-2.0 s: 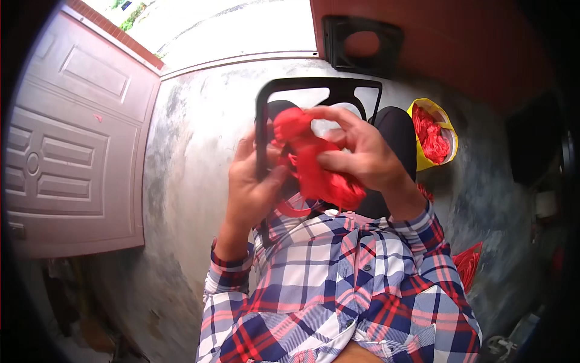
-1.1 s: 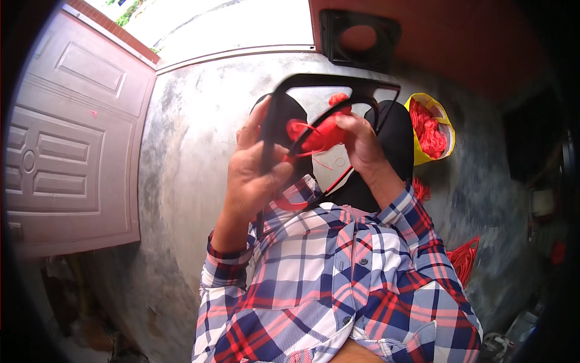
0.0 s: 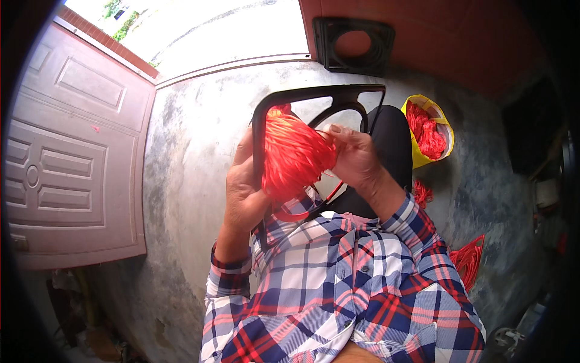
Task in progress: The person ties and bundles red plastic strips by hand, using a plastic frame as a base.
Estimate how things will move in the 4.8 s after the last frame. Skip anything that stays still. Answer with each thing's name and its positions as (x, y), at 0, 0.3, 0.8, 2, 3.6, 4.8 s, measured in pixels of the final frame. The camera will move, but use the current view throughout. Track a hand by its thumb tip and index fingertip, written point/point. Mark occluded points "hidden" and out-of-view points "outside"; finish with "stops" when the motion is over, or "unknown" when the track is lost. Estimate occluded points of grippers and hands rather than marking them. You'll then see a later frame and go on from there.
black plastic frame with round opening: (314, 158) (326, 160) (296, 155) (313, 157) (320, 156) (333, 159)
tied bundle of red plastic strips: (292, 152) (313, 126) (387, 180) (320, 143) (342, 154) (323, 157)
left hand: (290, 180)/(290, 147) (300, 191)/(296, 176) (260, 157)/(259, 143) (284, 173)/(281, 161) (290, 171)/(287, 153) (308, 191)/(307, 161)
right hand: (338, 127)/(321, 122) (335, 100)/(308, 96) (414, 177)/(373, 161) (340, 128)/(329, 120) (368, 135)/(342, 126) (325, 138)/(305, 127)

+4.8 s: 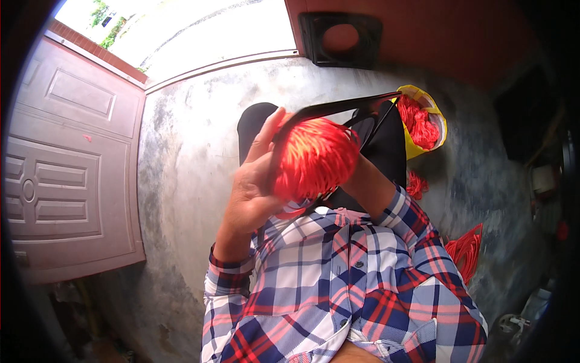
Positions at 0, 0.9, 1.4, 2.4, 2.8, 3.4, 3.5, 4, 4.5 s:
black plastic frame with round opening: (323, 158) (273, 157) (292, 154) (286, 155) (280, 153) (317, 158) (325, 160) (284, 155) (288, 153)
tied bundle of red plastic strips: (313, 156) (446, 176) (327, 156) (385, 168) (386, 135) (293, 158) (304, 155) (404, 183) (357, 136)
left hand: (298, 192)/(296, 161) (233, 161)/(227, 145) (257, 168)/(255, 157) (252, 167)/(254, 154) (249, 162)/(246, 148) (286, 184)/(283, 149) (291, 188)/(297, 150) (251, 162)/(252, 140) (256, 162)/(255, 148)
right hand: (313, 137)/(293, 127) (473, 135)/(450, 144) (338, 149)/(315, 116) (429, 147)/(386, 145) (403, 113)/(384, 107) (319, 123)/(292, 124) (318, 112)/(291, 112) (420, 166)/(398, 173) (374, 129)/(354, 110)

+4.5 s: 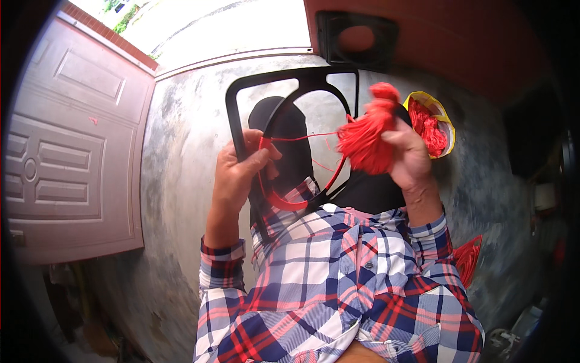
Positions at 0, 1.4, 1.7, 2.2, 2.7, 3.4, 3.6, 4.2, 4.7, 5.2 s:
black plastic frame with round opening: (301, 147) (312, 150) (308, 148) (326, 153) (329, 151) (313, 149) (330, 150) (329, 153) (299, 148) (321, 147)
tied bundle of red plastic strips: (372, 134) (383, 155) (372, 151) (311, 144) (316, 123) (336, 153) (315, 149) (308, 122) (373, 156) (306, 143)
left hand: (268, 154)/(267, 139) (277, 151)/(275, 133) (273, 146)/(272, 135) (300, 163)/(309, 130) (297, 168)/(302, 142) (282, 152)/(282, 136) (297, 157)/(309, 130) (298, 170)/(296, 153) (261, 150)/(265, 128) (266, 138)/(300, 136)
right hand: (389, 128)/(370, 108) (407, 133)/(375, 137) (386, 120)/(364, 126) (328, 121)/(323, 118) (344, 117)/(328, 113) (346, 141)/(332, 116) (315, 127)/(320, 107) (346, 118)/(329, 110) (398, 124)/(370, 127) (304, 134)/(302, 120)

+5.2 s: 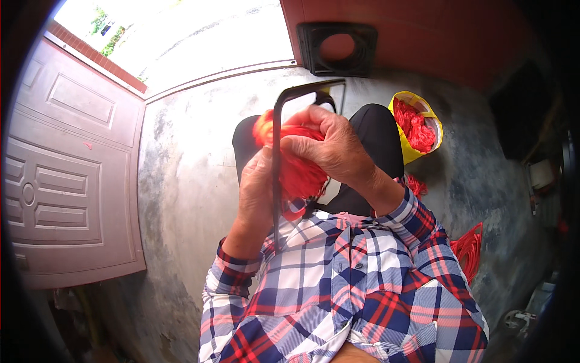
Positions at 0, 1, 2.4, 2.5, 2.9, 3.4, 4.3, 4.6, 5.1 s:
black plastic frame with round opening: (306, 157) (288, 157) (310, 153) (310, 153) (302, 156) (262, 164) (305, 159) (319, 159) (277, 158)
tied bundle of red plastic strips: (292, 154) (393, 168) (297, 186) (296, 169) (285, 135) (435, 173) (299, 173) (318, 179) (405, 155)
left hand: (254, 153)/(286, 148) (250, 160)/(257, 147) (260, 167)/(288, 153) (254, 163)/(283, 157) (247, 170)/(283, 164) (225, 166)/(227, 151) (255, 158)/(284, 145) (272, 163)/(301, 148) (240, 164)/(246, 147)
right hand: (289, 145)/(287, 133) (420, 117)/(383, 134) (308, 144)/(275, 150) (308, 127)/(277, 127) (333, 116)/(318, 109) (448, 129)/(439, 129) (310, 143)/(300, 146) (311, 135)/(272, 140) (425, 116)/(417, 129)

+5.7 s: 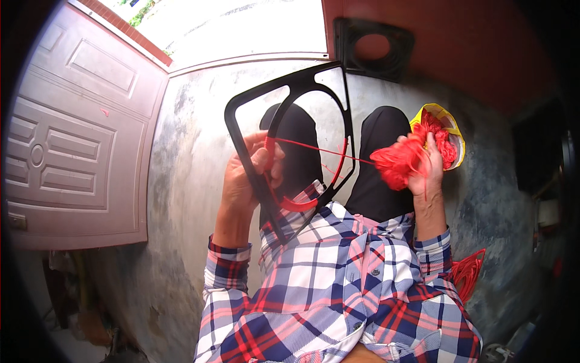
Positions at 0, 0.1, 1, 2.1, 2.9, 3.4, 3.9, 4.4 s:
black plastic frame with round opening: (297, 149) (299, 145) (334, 150) (332, 147) (305, 147) (324, 148) (353, 154) (307, 146)
tied bundle of red plastic strips: (406, 159) (381, 150) (335, 129) (325, 153) (410, 172) (332, 172) (334, 167) (415, 165)
left hand: (265, 149)/(270, 135) (263, 145)/(278, 138) (266, 148)/(311, 154) (282, 157)/(310, 143) (272, 149)/(275, 129) (270, 145)/(296, 138) (288, 137)/(326, 133) (273, 143)/(281, 127)
right hand: (431, 133)/(412, 134) (404, 140)/(390, 118) (373, 128)/(355, 116) (354, 137)/(339, 131) (473, 161)/(426, 147) (339, 165)/(324, 133) (349, 127)/(312, 127) (450, 133)/(416, 137)

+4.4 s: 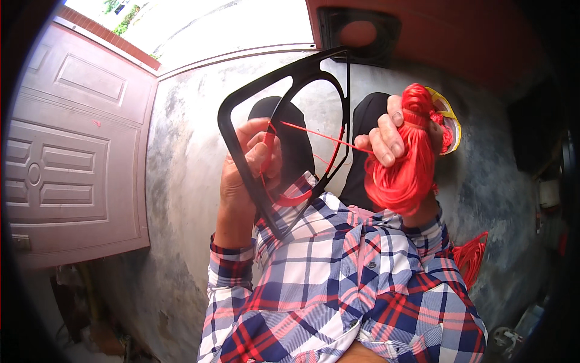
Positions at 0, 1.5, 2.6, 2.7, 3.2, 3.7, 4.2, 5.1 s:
black plastic frame with round opening: (295, 142) (305, 140) (329, 144) (346, 152) (274, 141) (271, 144) (313, 138) (274, 143)
tied bundle of red plastic strips: (406, 154) (368, 148) (310, 164) (327, 173) (435, 167) (438, 147) (306, 150) (450, 174)
left hand: (260, 141)/(267, 124) (273, 146)/(276, 129) (280, 145)/(306, 127) (278, 141)/(316, 131) (228, 145)/(244, 139) (230, 147)/(237, 129) (265, 141)/(294, 127) (242, 149)/(244, 123)
right hand: (442, 119)/(406, 126) (414, 136)/(377, 112) (337, 123)/(311, 123) (334, 132)/(295, 128) (481, 149)/(449, 150) (453, 119)/(433, 119) (310, 132)/(301, 125) (498, 153)/(470, 151)

